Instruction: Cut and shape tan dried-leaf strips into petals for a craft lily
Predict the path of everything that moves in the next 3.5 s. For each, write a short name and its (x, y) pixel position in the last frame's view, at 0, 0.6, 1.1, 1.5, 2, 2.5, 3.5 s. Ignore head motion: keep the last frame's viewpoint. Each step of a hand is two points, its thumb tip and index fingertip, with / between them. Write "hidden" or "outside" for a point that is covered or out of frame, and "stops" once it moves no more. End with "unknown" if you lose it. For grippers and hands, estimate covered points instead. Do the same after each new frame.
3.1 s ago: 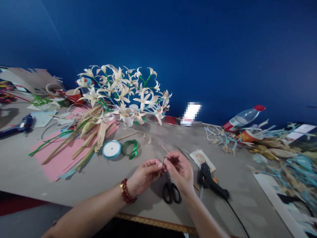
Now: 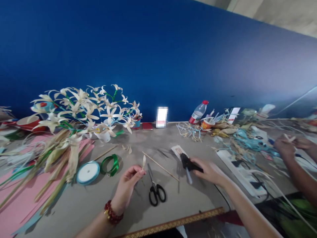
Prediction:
black hot glue gun: (189, 164) (198, 159) (161, 179) (160, 178) (160, 179) (163, 174) (184, 174)
right hand: (193, 170)/(189, 164) (195, 163)/(190, 160) (161, 184)/(159, 181) (160, 182)/(159, 182) (160, 183)/(160, 184) (162, 178)/(162, 177) (165, 159)/(165, 156)

